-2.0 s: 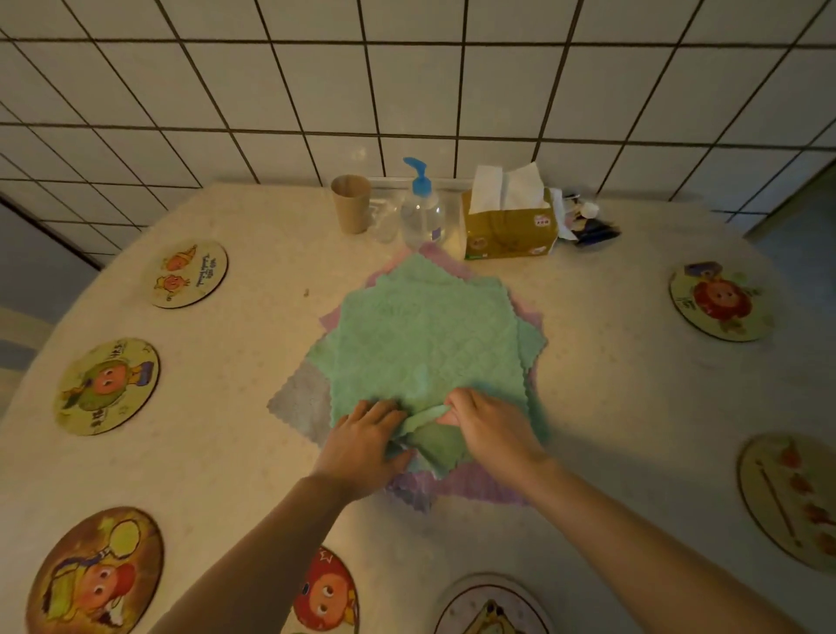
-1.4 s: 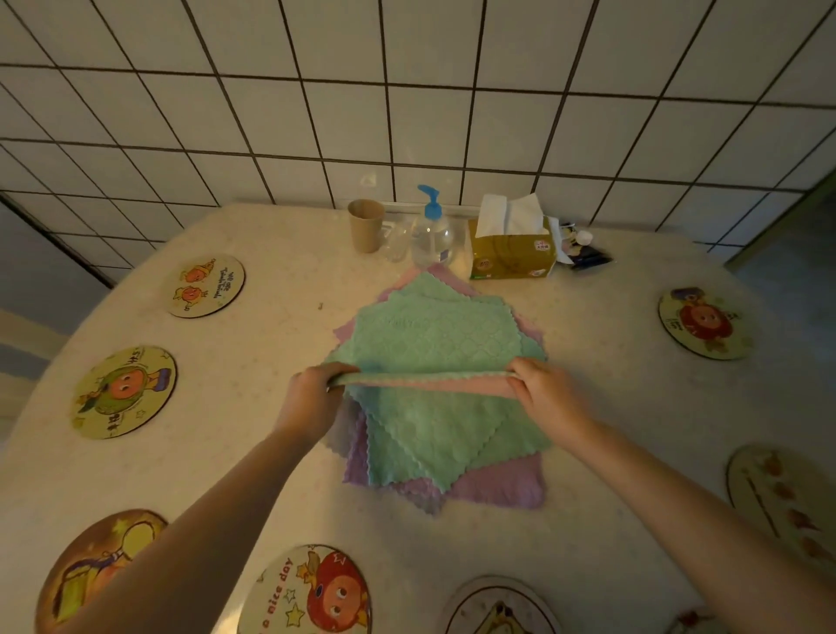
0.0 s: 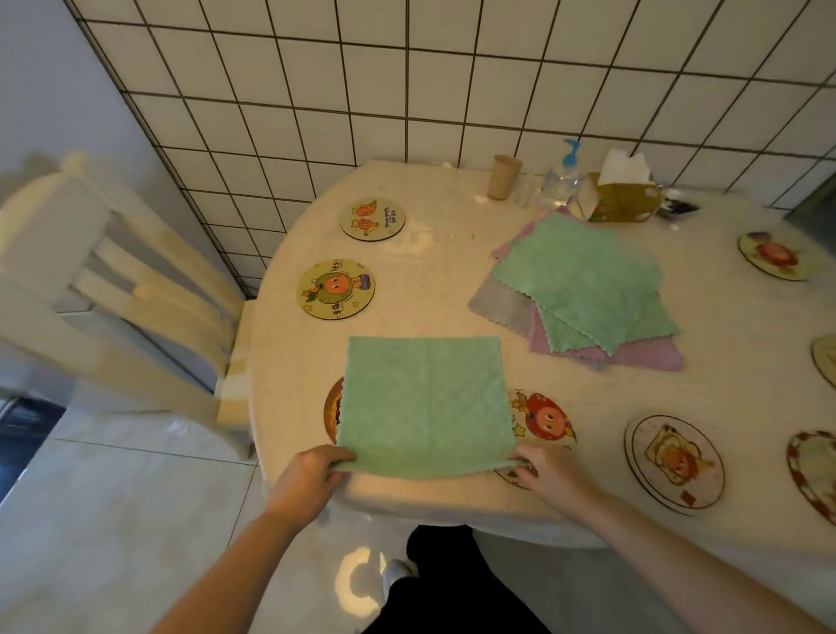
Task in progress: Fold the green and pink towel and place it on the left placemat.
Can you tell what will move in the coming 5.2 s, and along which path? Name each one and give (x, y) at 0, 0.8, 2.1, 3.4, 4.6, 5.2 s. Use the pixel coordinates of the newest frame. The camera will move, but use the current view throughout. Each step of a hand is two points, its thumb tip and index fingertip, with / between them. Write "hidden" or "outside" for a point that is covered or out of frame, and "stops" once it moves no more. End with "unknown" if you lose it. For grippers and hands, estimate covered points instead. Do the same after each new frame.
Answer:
green and pink towel: (426, 405) (426, 351) (423, 345) (430, 342) (461, 373) (432, 360)
left hand: (344, 467)/(355, 456) (350, 339)/(350, 348) (420, 412)/(425, 392) (452, 410)/(448, 378) (484, 442)/(480, 411) (405, 391)/(416, 403)
right hand: (513, 466)/(508, 465) (499, 344)/(496, 346) (492, 408)/(479, 389) (484, 403)/(474, 391) (500, 373)/(471, 370) (455, 363)/(475, 366)

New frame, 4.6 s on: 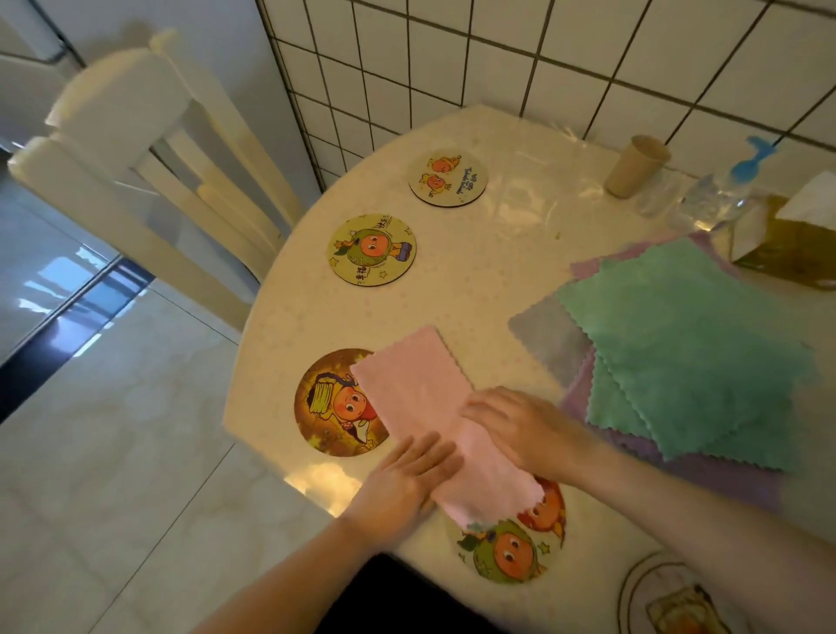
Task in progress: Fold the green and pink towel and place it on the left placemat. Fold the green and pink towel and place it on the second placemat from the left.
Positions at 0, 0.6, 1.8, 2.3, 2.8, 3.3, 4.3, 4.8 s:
green and pink towel: (438, 418) (411, 391) (415, 393) (403, 333) (424, 189) (450, 167) stops
green and pink towel: (679, 340) (679, 340) (679, 340) (679, 340) (679, 340) (679, 340) (679, 340) (651, 351)
left hand: (446, 496)/(461, 458) (381, 401)/(387, 420) (390, 427)/(382, 425) (371, 354)/(355, 352) (385, 180)/(383, 173) (422, 148)/(420, 144) (498, 287)/(505, 284) (601, 403)/(630, 384)
right hand: (497, 430)/(464, 412) (451, 393)/(470, 408) (422, 360)/(427, 336) (433, 307)/(429, 303) (464, 202)/(468, 193) (483, 190)/(488, 187) (561, 308)/(560, 297) (644, 473)/(672, 447)

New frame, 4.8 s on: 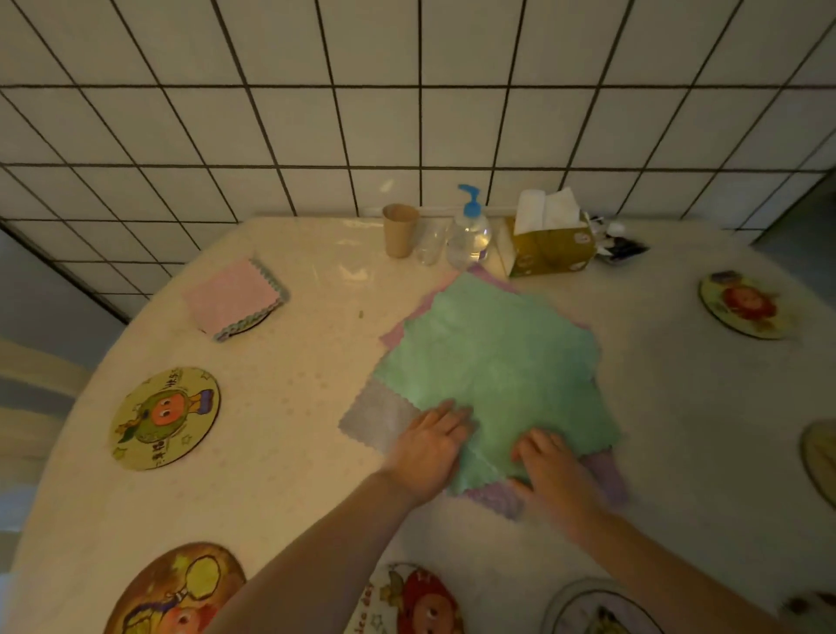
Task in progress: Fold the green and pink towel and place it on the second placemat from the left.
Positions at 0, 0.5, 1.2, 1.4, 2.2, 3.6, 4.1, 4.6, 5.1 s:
green and pink towel: (494, 373) (488, 350) (349, 332) (283, 415) (285, 567) (291, 551) (293, 545) (290, 562) outside
left hand: (449, 466)/(468, 432) (454, 412)/(460, 385) (202, 348)/(213, 289) (96, 520)/(107, 460) outside outside outside outside outside
right hand: (513, 516)/(520, 478) (529, 401)/(527, 410) (441, 385)/(443, 386) (364, 489)/(358, 495) outside outside outside outside outside

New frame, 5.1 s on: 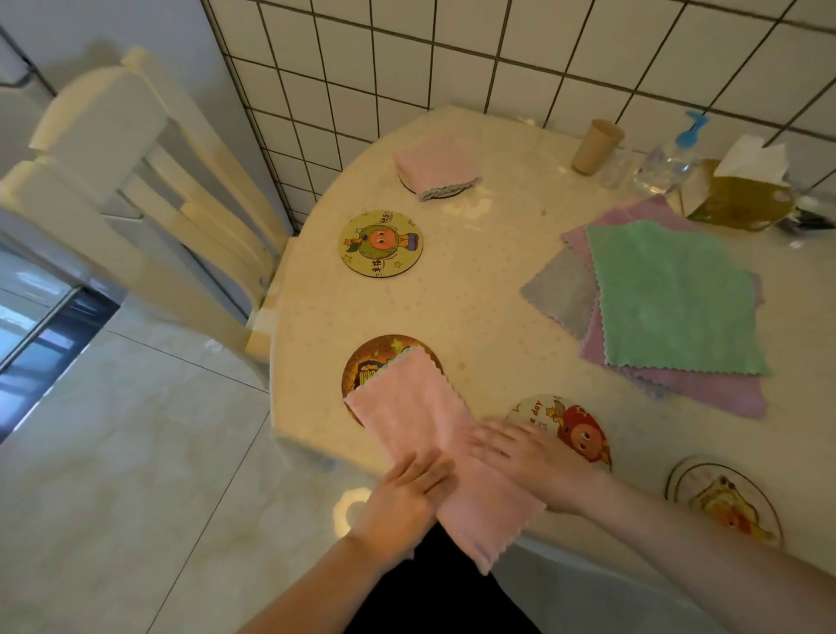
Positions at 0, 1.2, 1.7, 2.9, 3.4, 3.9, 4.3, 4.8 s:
green and pink towel: (441, 451) (400, 409) (409, 411) (412, 409) (411, 408) (390, 359) (374, 243) (383, 238)
left hand: (437, 509)/(454, 491) (383, 426)/(395, 442) (389, 436)/(395, 457) (365, 405)/(364, 421) (396, 424)/(368, 435) (375, 366)/(369, 365) (341, 249)/(337, 244) (351, 228)/(346, 221)
right hand: (536, 475)/(472, 438) (428, 392)/(438, 385) (446, 390)/(461, 397) (407, 368)/(402, 350) (398, 365)/(398, 355) (403, 331)/(399, 330) (404, 231)/(403, 229) (415, 241)/(420, 242)

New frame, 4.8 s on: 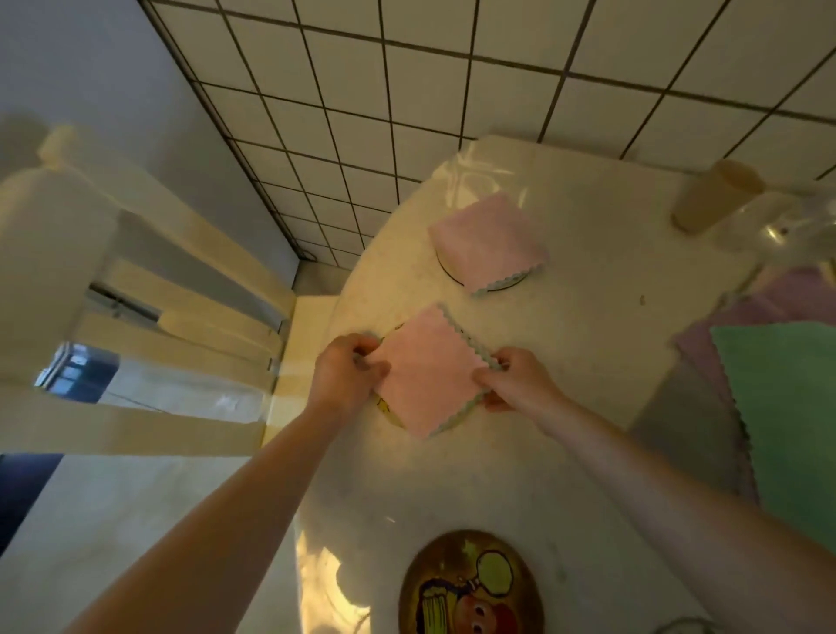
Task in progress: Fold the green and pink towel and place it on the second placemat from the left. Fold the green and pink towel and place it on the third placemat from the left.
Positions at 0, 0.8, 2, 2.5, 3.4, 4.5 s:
green and pink towel: (786, 416) (786, 416) outside outside outside outside
left hand: (385, 360)/(376, 348) (539, 437)/(547, 416) outside (779, 559)/(814, 540) outside (588, 609)/(564, 568)
right hand: (475, 376)/(481, 375) (662, 485)/(657, 480) outside outside outside (808, 627)/(814, 603)

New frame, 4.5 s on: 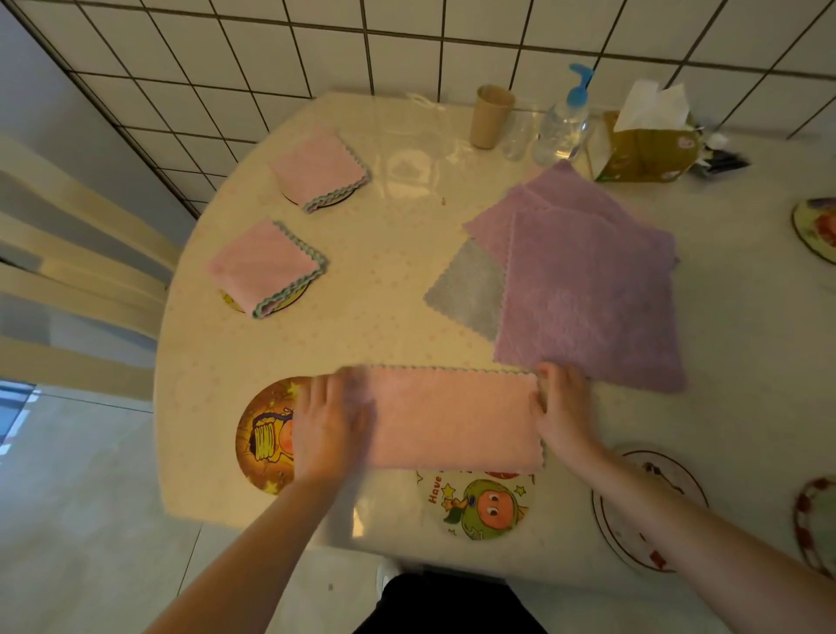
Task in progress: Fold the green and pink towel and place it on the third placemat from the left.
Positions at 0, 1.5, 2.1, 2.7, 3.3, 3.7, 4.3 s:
green and pink towel: (425, 417) (451, 429) (460, 434) (464, 466) (433, 443) stops
left hand: (369, 403)/(350, 377) (474, 500)/(462, 449) (545, 474)/(524, 442) (472, 489)/(475, 500) (397, 448)/(392, 437) (377, 449)/(371, 461) (391, 462)/(370, 472)
right hand: (534, 397)/(537, 379) (539, 476)/(523, 477) (584, 416)/(532, 411) (526, 445)/(499, 435) (454, 399)/(473, 408) (431, 375)/(438, 379) (414, 376)/(422, 359)

